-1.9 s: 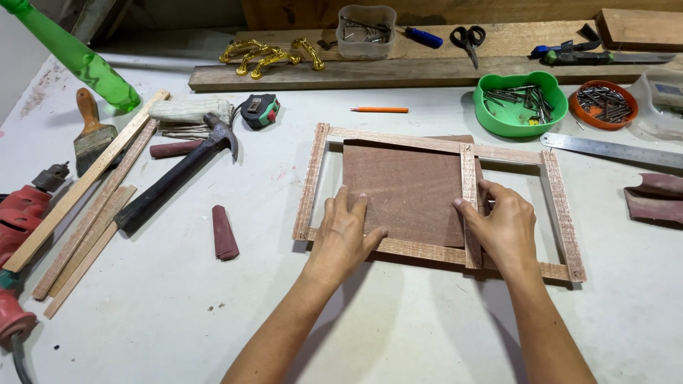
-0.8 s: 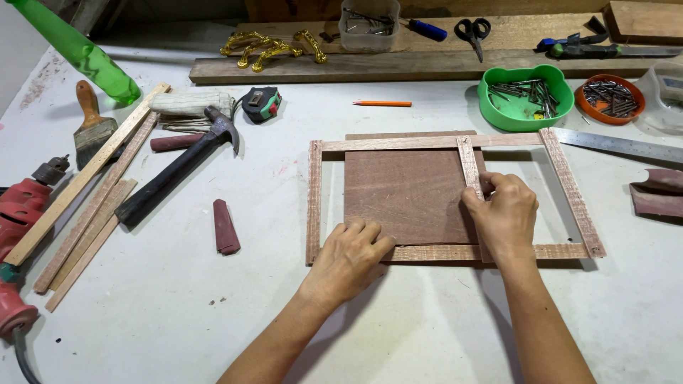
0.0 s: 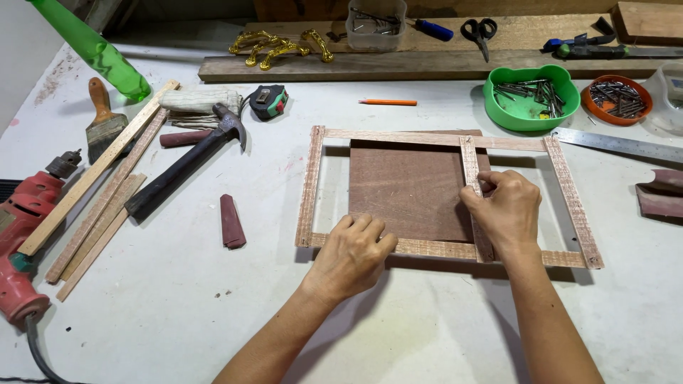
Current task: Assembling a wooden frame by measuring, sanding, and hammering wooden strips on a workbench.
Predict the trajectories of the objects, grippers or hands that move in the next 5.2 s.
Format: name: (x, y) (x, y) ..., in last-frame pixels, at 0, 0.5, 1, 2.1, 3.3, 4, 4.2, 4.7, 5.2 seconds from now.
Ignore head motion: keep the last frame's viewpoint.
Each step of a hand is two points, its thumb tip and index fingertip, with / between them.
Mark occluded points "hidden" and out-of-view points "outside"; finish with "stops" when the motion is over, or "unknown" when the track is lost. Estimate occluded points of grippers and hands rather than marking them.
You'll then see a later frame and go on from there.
rectangular wooden frame: (443, 194) (448, 191) (442, 185) hidden hidden (452, 179) stops
short flat wooden strip: (105, 226) (105, 226) (105, 226) (151, 231) (145, 233) (193, 180) (244, 169) (366, 180) (394, 182)
left hand: (372, 240)/(373, 252) (377, 242)/(377, 245) (299, 223)/(298, 212) (105, 259)/(106, 251) (99, 253)/(100, 242) (169, 212)/(168, 204) (221, 200)/(224, 191) (350, 195)/(355, 176) (383, 191)/(384, 170)
right hand: (474, 190)/(483, 180) (471, 188)/(482, 177) (327, 213)/(319, 186) (146, 218)/(123, 213) (142, 217)/(124, 218) (178, 183)/(163, 174) (233, 180)/(221, 144) (366, 175)/(374, 138) (397, 175)/(404, 144)

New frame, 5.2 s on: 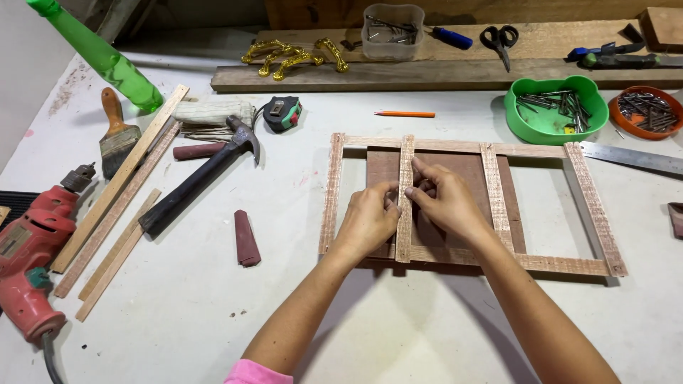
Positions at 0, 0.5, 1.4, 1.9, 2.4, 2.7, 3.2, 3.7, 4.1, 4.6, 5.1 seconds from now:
left hand: (393, 211)/(394, 187) (391, 210)/(393, 186) (391, 210)/(392, 186) (391, 205)/(390, 181) (446, 194)/(445, 179) (511, 184)/(512, 172) (625, 141)/(632, 132) (650, 119)/(660, 115) (647, 113)/(653, 111) (654, 119)/(652, 116) (648, 118)/(650, 107)
right hand: (408, 193)/(416, 159) (408, 194)/(409, 165) (406, 193)/(410, 162) (409, 190)/(413, 159) (461, 202)/(459, 172) (527, 196)/(530, 168) (640, 157)/(648, 130) outside outside/(681, 117) outside/(677, 127) outside/(678, 121)

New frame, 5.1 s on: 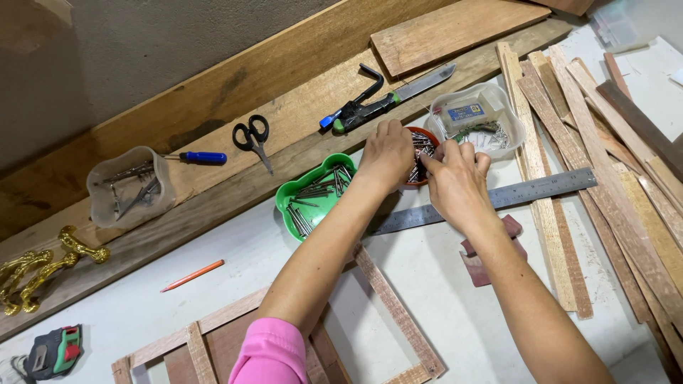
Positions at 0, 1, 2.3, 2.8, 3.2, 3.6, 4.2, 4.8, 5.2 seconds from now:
black-handled claw hammer: outside outside outside outside outside outside (208, 359) (218, 357) (216, 362)
small metal nail: hidden (274, 286) outside outside outside outside (184, 377) (186, 369) (181, 367)
left hand: (407, 151)/(403, 140) (270, 284)/(261, 269) outside outside outside outside outside (169, 382)/(152, 371) outside/(147, 383)
right hand: (435, 176)/(423, 160) (278, 293)/(278, 279) outside outside outside outside (185, 376)/(180, 369) (192, 370)/(187, 362) (186, 362)/(180, 356)

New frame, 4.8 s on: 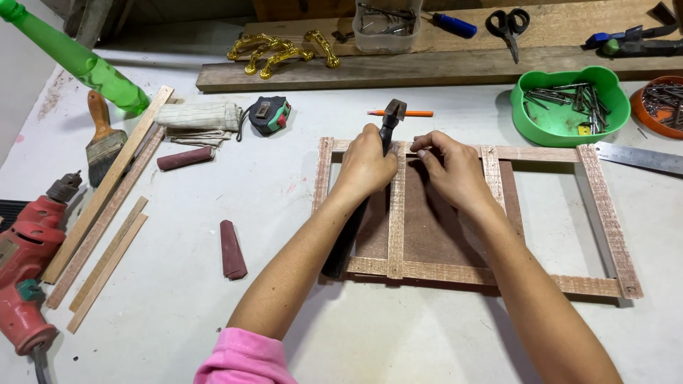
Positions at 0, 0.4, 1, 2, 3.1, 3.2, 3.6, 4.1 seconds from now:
small metal nail: (414, 151) (407, 149) (403, 151) (401, 151) (396, 154) (396, 153) hidden hidden
right hand: (421, 153)/(416, 147) (416, 146)/(412, 141) (412, 151)/(408, 147) (408, 149)/(406, 144) (399, 151)/(402, 142) (401, 150)/(412, 134) (405, 147)/(420, 131) (405, 148)/(419, 132)

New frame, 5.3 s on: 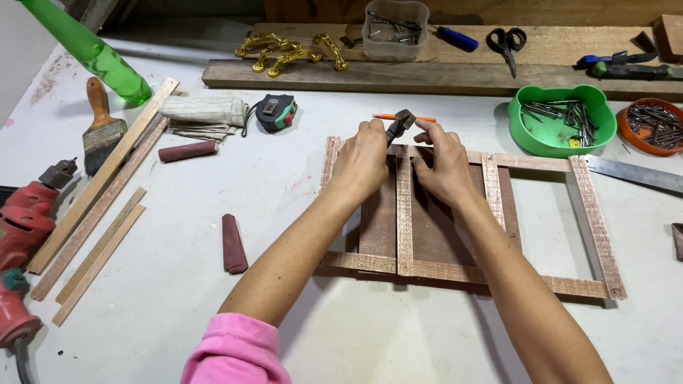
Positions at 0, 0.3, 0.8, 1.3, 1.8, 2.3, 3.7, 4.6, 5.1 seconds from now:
black-handled claw hammer: (352, 192) (349, 191) (350, 189) (353, 188) (359, 194) (358, 194) (346, 192) (360, 234) (379, 236)
left hand: (368, 160)/(372, 132) (366, 159)/(370, 131) (394, 146)/(377, 139) (398, 146)/(381, 142) (399, 147)/(384, 147) (396, 148)/(380, 145) (383, 147)/(371, 146) (406, 201)/(395, 180) (435, 220)/(422, 195)
right hand: (421, 159)/(421, 123) (415, 156)/(413, 121) (412, 156)/(407, 139) (411, 154)/(408, 142) (411, 152)/(410, 141) (407, 151)/(411, 147) (407, 146)/(408, 140) (424, 209)/(423, 175) (461, 227)/(493, 186)

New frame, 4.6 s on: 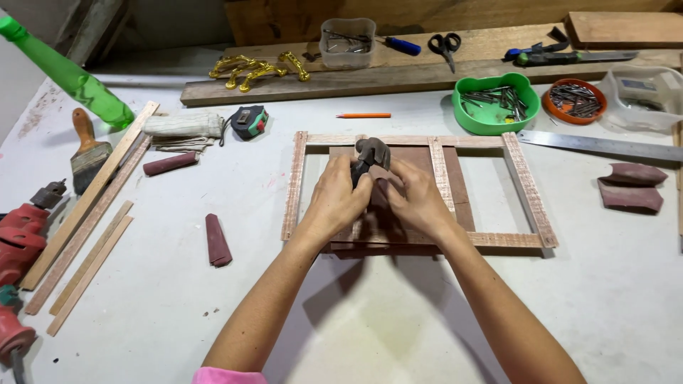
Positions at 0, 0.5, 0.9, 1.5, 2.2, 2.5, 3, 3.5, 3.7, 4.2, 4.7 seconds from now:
black-handled claw hammer: (333, 211) (349, 211) (269, 198) (214, 172) (223, 174) (222, 173) (223, 161) (223, 161) (223, 161) (223, 161) hidden
left hand: (365, 175)/(356, 162) (391, 189)/(380, 171) (309, 170)/(300, 147) (249, 154)/(242, 134) (253, 164)/(253, 147) (249, 163)/(252, 145) (255, 165)/(257, 147) (347, 187)/(347, 168) (406, 194)/(407, 172) (587, 220)/(605, 193) outside
right hand: (383, 182)/(378, 155) (410, 188)/(430, 152) (319, 176)/(315, 142) (262, 154)/(247, 137) (276, 164)/(259, 151) (275, 167)/(261, 151) (280, 176)/(263, 149) (357, 200)/(355, 168) (413, 207)/(415, 174) (598, 227)/(608, 196) outside

